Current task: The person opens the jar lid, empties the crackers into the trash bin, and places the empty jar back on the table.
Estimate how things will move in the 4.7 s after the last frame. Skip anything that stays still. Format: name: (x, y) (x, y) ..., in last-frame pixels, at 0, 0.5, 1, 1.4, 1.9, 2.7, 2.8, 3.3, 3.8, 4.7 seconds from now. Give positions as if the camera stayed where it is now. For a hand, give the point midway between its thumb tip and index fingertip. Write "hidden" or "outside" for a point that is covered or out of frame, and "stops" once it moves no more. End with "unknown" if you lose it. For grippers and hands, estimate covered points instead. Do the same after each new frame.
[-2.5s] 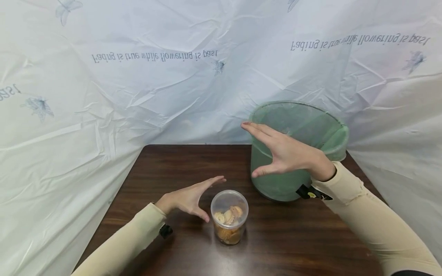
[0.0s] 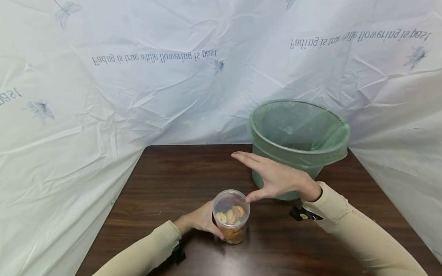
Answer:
clear plastic cracker jar: (231, 223) (231, 223) (231, 219) (230, 212) (229, 208) stops
clear round jar lid: (231, 208) (231, 207) (230, 203) (228, 197) (227, 192) stops
left hand: (233, 218) (234, 218) (232, 213) (230, 209) (229, 205) stops

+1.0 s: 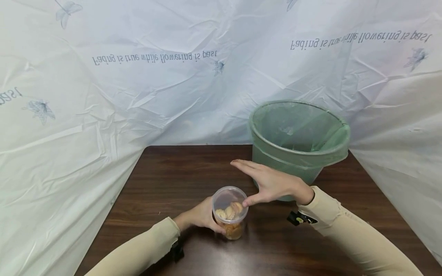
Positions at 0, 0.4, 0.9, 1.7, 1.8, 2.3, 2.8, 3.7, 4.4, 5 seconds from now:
clear plastic cracker jar: (231, 219) (229, 213) (228, 209) stops
clear round jar lid: (230, 204) (228, 197) (227, 193) stops
left hand: (232, 214) (230, 210) (229, 205) stops

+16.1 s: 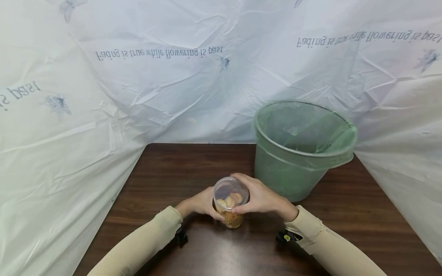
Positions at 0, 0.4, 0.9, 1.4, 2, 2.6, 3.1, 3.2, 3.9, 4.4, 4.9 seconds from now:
clear plastic cracker jar: (232, 209) (232, 209) (234, 207) (226, 194) (227, 196) (229, 199) (231, 202) stops
clear round jar lid: (231, 192) (231, 193) (234, 191) (224, 178) (225, 178) (228, 183) (230, 187) stops
left hand: (230, 206) (231, 206) (233, 204) (225, 192) unknown
right hand: (232, 194) (232, 194) (234, 192) (225, 180) (225, 179) (229, 184) (231, 187) stops

